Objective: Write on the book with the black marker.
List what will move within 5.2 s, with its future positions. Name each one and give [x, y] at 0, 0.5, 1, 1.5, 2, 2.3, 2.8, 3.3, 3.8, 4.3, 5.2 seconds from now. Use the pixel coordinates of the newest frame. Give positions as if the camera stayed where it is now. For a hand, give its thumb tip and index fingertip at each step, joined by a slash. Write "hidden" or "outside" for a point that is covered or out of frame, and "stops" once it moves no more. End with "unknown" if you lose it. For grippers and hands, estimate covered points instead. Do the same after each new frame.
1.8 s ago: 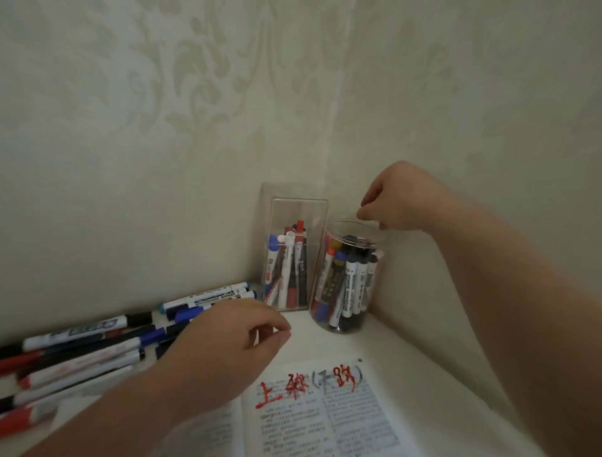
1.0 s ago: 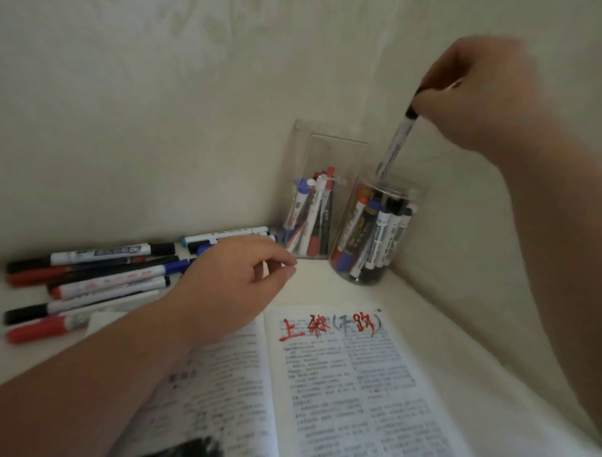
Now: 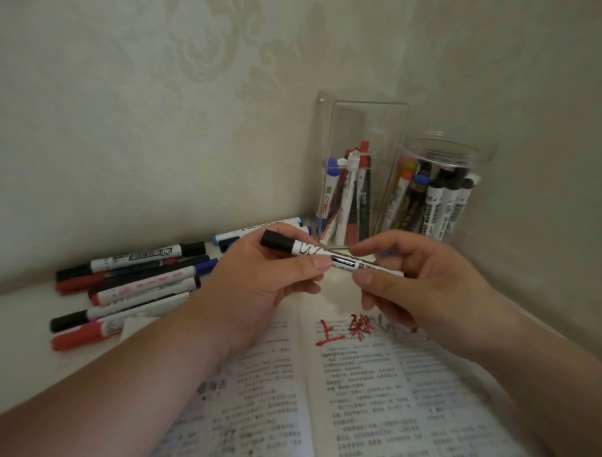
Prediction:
white-barrelled black marker: [337, 259] [376, 261] [408, 249] [397, 284] [391, 282] [392, 286] [428, 243] [417, 252] [365, 274] [353, 281] [383, 202]
black marker cap: [277, 241] [285, 268] [295, 302] [305, 301] [304, 308] [301, 311] [315, 320] [346, 336] [348, 324] [355, 326] [392, 182]
left hand: [335, 266]/[326, 251] [352, 282]/[362, 288] [359, 275]/[375, 267] [310, 294]/[337, 286] [310, 299]/[336, 290] [310, 305]/[334, 290] [332, 309]/[349, 260] [365, 346]/[373, 227] [368, 335]/[375, 226] [336, 286]/[351, 228] [379, 40]/[351, 40]
right hand: [358, 273]/[350, 258] [346, 268]/[352, 268] [360, 258]/[378, 271] [338, 338]/[348, 327] [343, 331]/[351, 332] [340, 337]/[351, 341] [368, 296]/[384, 294] [359, 280]/[378, 293] [341, 281]/[355, 295] [330, 298]/[342, 301] [409, 194]/[408, 181]

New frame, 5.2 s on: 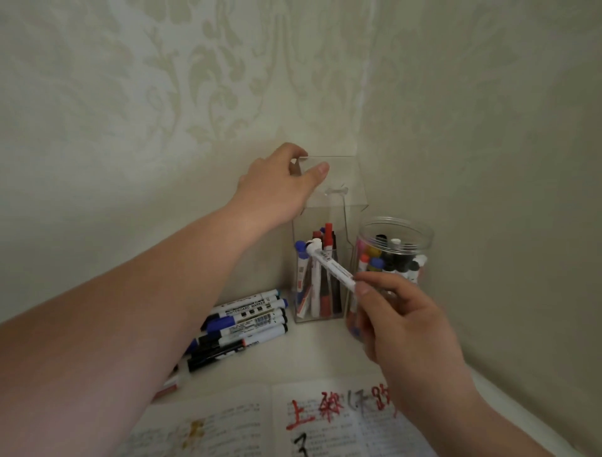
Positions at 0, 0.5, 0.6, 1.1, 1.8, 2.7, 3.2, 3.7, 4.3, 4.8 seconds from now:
white-barrelled black marker: [346, 278] [333, 271] stops
black marker cap: [318, 299] [328, 228] [328, 228] [328, 228] hidden hidden hidden hidden hidden hidden
white-barrelled black marker: hidden hidden hidden hidden hidden hidden hidden hidden [401, 238] [348, 331]
black marker cap: hidden hidden hidden hidden hidden hidden hidden hidden [412, 204] [375, 275]
clear round jar of markers: [390, 266] [390, 266] [390, 266] [390, 266] [390, 266] [380, 288] [383, 288] [382, 289] [387, 286] [387, 286]
left hand: [326, 159]/[307, 154] [323, 146]/[305, 150] [321, 145]/[305, 153] [323, 217]/[311, 190] [330, 368]/[342, 353] [332, 389]/[347, 379] [338, 389]/[348, 378] [339, 387]/[345, 367] [337, 383]/[343, 362] [309, 348]/[313, 327]
right hand: [357, 282]/[353, 274] [349, 214]/[363, 188] [357, 216]/[365, 191] [400, 226]/[401, 231] [390, 254]/[389, 253] [389, 280]/[404, 278] [404, 280]/[383, 266] [378, 274]/[382, 254] [379, 213]/[400, 190] [367, 282]/[369, 269]

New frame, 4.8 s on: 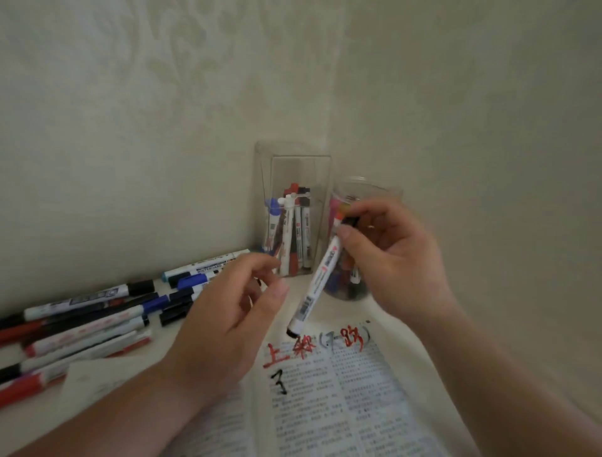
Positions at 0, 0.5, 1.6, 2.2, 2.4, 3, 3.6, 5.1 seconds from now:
white-barrelled black marker: [323, 276] [294, 319] [342, 295] [348, 300] [365, 287] [334, 317] [340, 321] [352, 310]
black marker cap: [349, 223] [296, 265] hidden [268, 305] [270, 309] [270, 307] [276, 316] [280, 335]
left hand: [288, 288]/[291, 271] [307, 309]/[283, 304] [320, 315]/[320, 324] [282, 309]/[292, 256] [288, 319]/[288, 294] [289, 303]/[283, 296] [290, 316]/[286, 298] [290, 345]/[300, 323]
right hand: [340, 231]/[343, 218] [305, 310]/[280, 286] [310, 305]/[318, 308] [319, 323]/[308, 322] [328, 320]/[330, 316] [295, 358]/[308, 352] [310, 367]/[320, 361] [314, 347]/[316, 346]

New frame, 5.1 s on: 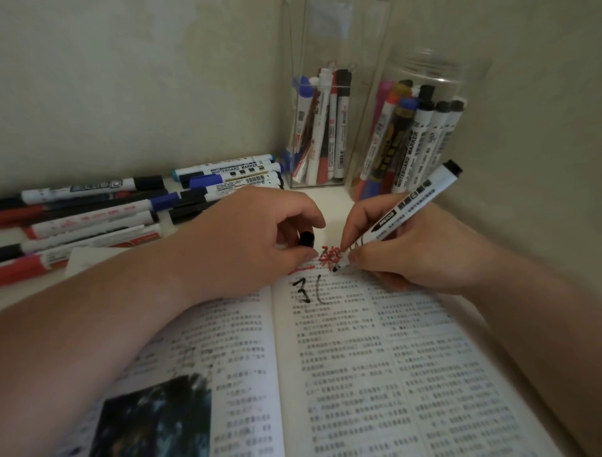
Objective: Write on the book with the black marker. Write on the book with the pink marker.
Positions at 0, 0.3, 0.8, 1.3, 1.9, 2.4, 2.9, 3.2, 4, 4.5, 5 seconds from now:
white-barrelled black marker: [399, 216] [392, 216] [400, 215] [395, 218] [396, 218] [427, 189] [355, 210] [339, 225] [351, 150] outside [382, 123]
black marker cap: [306, 239] [306, 238] [310, 243] [311, 242] [311, 244] [324, 256] [330, 265] [342, 248] [378, 195] outside [390, 68]
clear rectangular pen box with hinged lid: [332, 92] [332, 92] [332, 92] [332, 92] [332, 92] [332, 92] [332, 92] [332, 92] [330, 106] [326, 110] [339, 119]
left hand: [317, 252]/[331, 227] [322, 249]/[328, 231] [324, 257]/[337, 241] [325, 255]/[337, 239] [326, 259]/[343, 227] [338, 271]/[341, 243] [351, 277]/[362, 180] [346, 276]/[360, 185] [355, 17]/outside outside outside
right hand: [346, 256]/[348, 254] [341, 259]/[351, 259] [349, 266]/[360, 265] [358, 272]/[370, 272] [350, 270]/[362, 268] [358, 235]/[361, 225] [323, 248]/[330, 251] [317, 255]/[332, 260] [360, 184]/[359, 153] outside [379, 5]/outside

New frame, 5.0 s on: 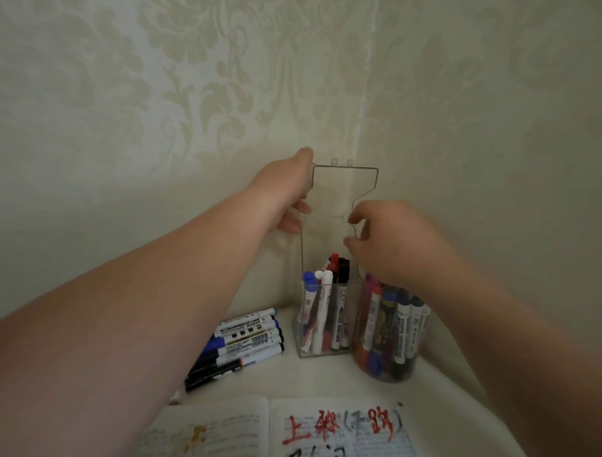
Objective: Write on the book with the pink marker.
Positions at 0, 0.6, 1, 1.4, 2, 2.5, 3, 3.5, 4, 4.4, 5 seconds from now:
pink marker: [367, 292] [367, 292] [367, 292] [367, 292] [367, 292] [367, 292] [377, 325] [380, 314] [383, 305] [382, 318] [383, 309]
clear rectangular pen box with hinged lid: [327, 285] [340, 295] [340, 299] stops
clear round jar of markers: [391, 322] [391, 322] [391, 322] [391, 322] [391, 322] [406, 334] [401, 330] [404, 321] [410, 307] stops
left hand: [308, 151]/[309, 192] [341, 164]/[341, 189] [335, 155]/[318, 153] [330, 187]/[316, 201] [335, 367]/[339, 369] [338, 377]/[336, 379] stops
right hand: [344, 235]/[345, 215] [332, 290]/[348, 299] [334, 294]/[352, 304] [379, 253]/[385, 246] [390, 298]/[400, 291] [371, 314]/[380, 296] [369, 302]/[384, 299] [384, 290]/[389, 275] [396, 256]/[396, 238] [378, 277]/[369, 266] [361, 248]/[352, 244]

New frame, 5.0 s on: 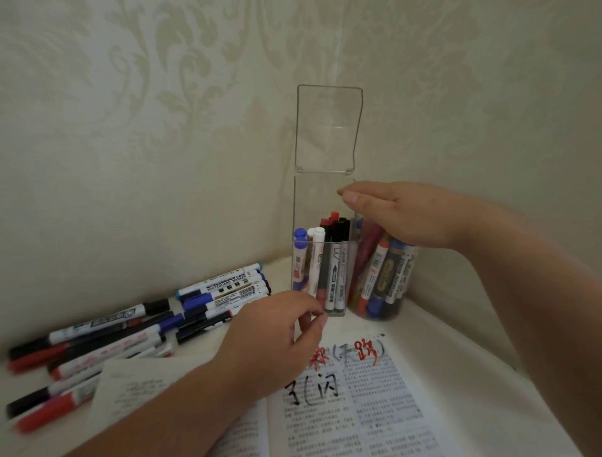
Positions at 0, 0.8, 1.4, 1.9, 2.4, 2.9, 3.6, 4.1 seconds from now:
pink marker: [367, 247] [389, 169] [376, 282] [371, 313] [408, 299] [399, 326] [393, 328] [392, 329]
pink marker cap: hidden [377, 195] [347, 322] [333, 330] [310, 330] [319, 333] [318, 334] [326, 337]
left hand: [325, 316]/[326, 320] [324, 314]/[326, 318] [332, 310]/[334, 304] [349, 330]/[352, 332] [342, 324]/[347, 306] [331, 337]/[343, 321] [337, 340]/[344, 315] [336, 339]/[343, 314]
right hand: [344, 188]/[334, 189] [407, 147]/[390, 107] [355, 260]/[359, 318] [341, 320]/[349, 321] [380, 305]/[385, 306] [363, 353]/[373, 352] [355, 352]/[364, 354] [353, 352]/[370, 357]

